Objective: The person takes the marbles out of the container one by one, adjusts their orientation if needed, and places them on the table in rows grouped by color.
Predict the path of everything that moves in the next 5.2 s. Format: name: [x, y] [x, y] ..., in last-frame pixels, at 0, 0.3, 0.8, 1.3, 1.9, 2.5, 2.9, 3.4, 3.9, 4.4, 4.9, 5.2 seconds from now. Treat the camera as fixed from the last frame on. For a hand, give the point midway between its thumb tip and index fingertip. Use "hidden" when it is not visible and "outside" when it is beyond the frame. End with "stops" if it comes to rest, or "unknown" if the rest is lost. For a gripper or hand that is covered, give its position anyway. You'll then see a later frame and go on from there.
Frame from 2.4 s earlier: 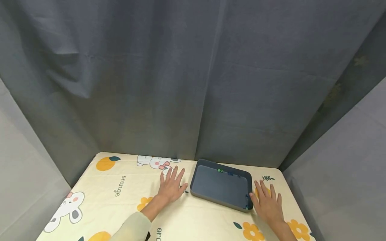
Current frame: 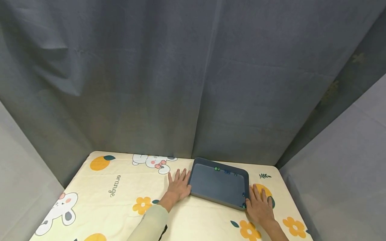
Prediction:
dark gray tray: [219, 184] [219, 184] [215, 184] [209, 185] [202, 185] [194, 184] stops
left hand: [196, 176] [195, 175] [192, 175] [186, 177] [178, 178] [171, 180] [169, 180] [168, 181] [169, 180] [171, 179] unknown
right hand: [252, 191] [252, 191] [248, 190] [242, 188] [236, 186] [229, 184] [226, 184] stops

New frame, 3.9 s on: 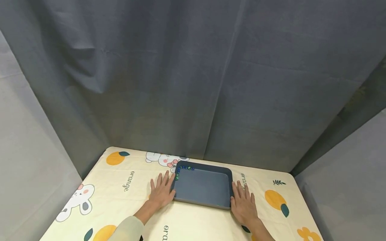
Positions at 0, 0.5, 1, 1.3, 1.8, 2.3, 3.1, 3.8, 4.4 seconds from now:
green marble: hidden hidden hidden hidden hidden hidden [216, 203] [206, 201] [189, 213]

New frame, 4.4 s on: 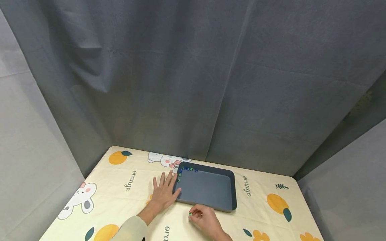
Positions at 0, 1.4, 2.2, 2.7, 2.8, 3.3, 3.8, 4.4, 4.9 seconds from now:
green marble: [191, 215] [182, 216] [181, 213] stops
right hand: [195, 212] [187, 213] [192, 196] [194, 186] [193, 185] [187, 182] [186, 179] stops

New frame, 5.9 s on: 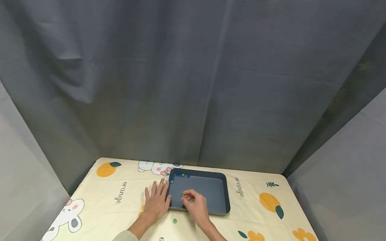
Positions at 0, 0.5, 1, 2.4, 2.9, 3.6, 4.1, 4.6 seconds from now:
green marble: [183, 196] [184, 213] [183, 221] stops
right hand: [188, 194] [190, 211] [189, 221] [189, 220] [184, 206] [185, 188] [182, 186] [179, 182]

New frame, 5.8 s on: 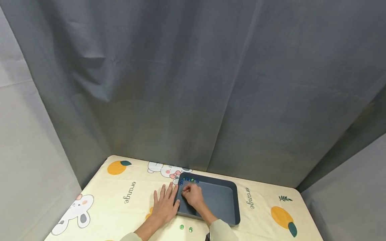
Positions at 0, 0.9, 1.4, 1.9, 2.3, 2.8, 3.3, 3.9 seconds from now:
green marble: [183, 191] [198, 204] [200, 220] [200, 231] stops
right hand: [189, 190] [203, 201] [204, 218] [205, 228] [206, 230] [206, 231] [207, 231] [206, 226]

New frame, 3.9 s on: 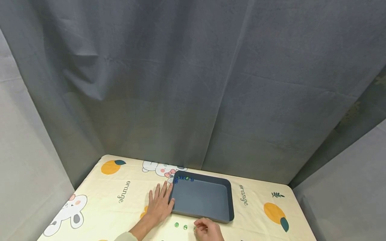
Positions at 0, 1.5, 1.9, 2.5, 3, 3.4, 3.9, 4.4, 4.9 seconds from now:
right hand: [200, 224] [194, 181] [193, 180] [193, 178] [193, 178] [193, 177] [193, 178] [194, 177] [196, 181]

